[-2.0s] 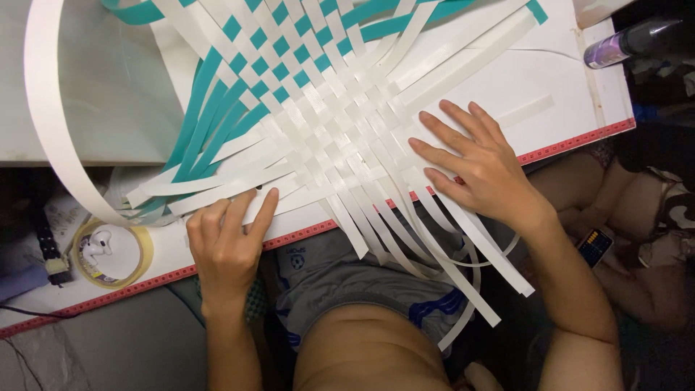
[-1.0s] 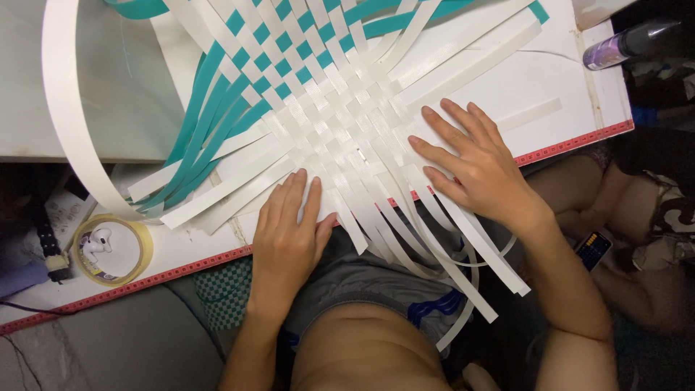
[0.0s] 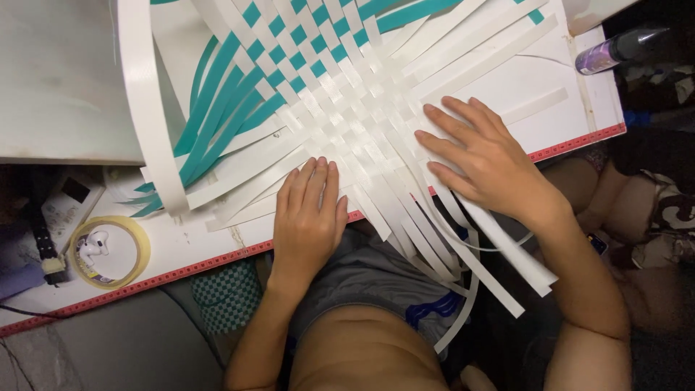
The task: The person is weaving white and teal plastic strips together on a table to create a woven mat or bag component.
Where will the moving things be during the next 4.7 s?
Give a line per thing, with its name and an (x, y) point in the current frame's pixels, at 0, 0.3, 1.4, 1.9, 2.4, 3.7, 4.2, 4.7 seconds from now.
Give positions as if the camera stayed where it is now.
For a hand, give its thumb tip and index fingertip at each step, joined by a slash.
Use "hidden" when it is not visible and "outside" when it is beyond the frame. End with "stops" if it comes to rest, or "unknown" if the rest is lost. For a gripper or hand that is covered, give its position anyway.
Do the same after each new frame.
white and teal woven strip mat: (338, 84) (341, 81) (336, 84) (336, 83) (335, 86) (322, 95) stops
left hand: (342, 192)/(335, 166) (343, 194)/(342, 169) (336, 164)/(304, 133) (326, 160)/(306, 130) (323, 160)/(303, 132) (310, 161)/(285, 142) (321, 165)/(278, 146) (318, 164)/(274, 145)
right hand: (428, 164)/(419, 138) (407, 173)/(391, 147) (400, 176)/(382, 154) (400, 174)/(382, 153) (401, 173)/(383, 152) (379, 149)/(358, 122) stops

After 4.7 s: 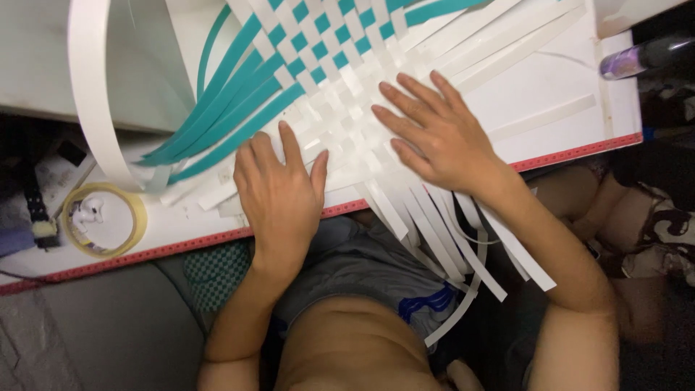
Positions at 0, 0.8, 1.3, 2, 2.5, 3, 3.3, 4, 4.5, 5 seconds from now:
left hand: (327, 151)/(283, 127) (377, 127)/(372, 79) (376, 122)/(365, 73) (359, 165)/(375, 140) (392, 191)/(400, 153) (388, 188)/(402, 153) (411, 198)/(409, 150) (398, 171)/(417, 151) (392, 174)/(420, 151) (384, 175)/(429, 155)
right hand: (391, 141)/(372, 112) (391, 143)/(372, 110) (393, 144)/(372, 112) (391, 143)/(368, 112) (396, 137)/(374, 110) (397, 128)/(369, 104) (398, 131)/(365, 112) (401, 120)/(360, 111) (399, 130)/(365, 110) (400, 112)/(380, 85)

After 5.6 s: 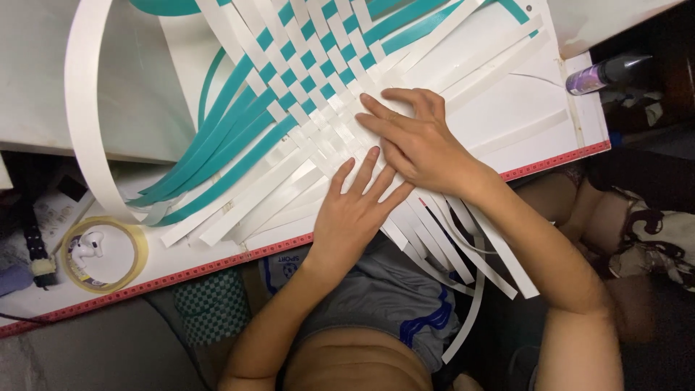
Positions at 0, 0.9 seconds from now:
left hand: (378, 189)/(415, 176) (361, 190)/(418, 175)
right hand: (379, 142)/(355, 121) (410, 151)/(381, 134)

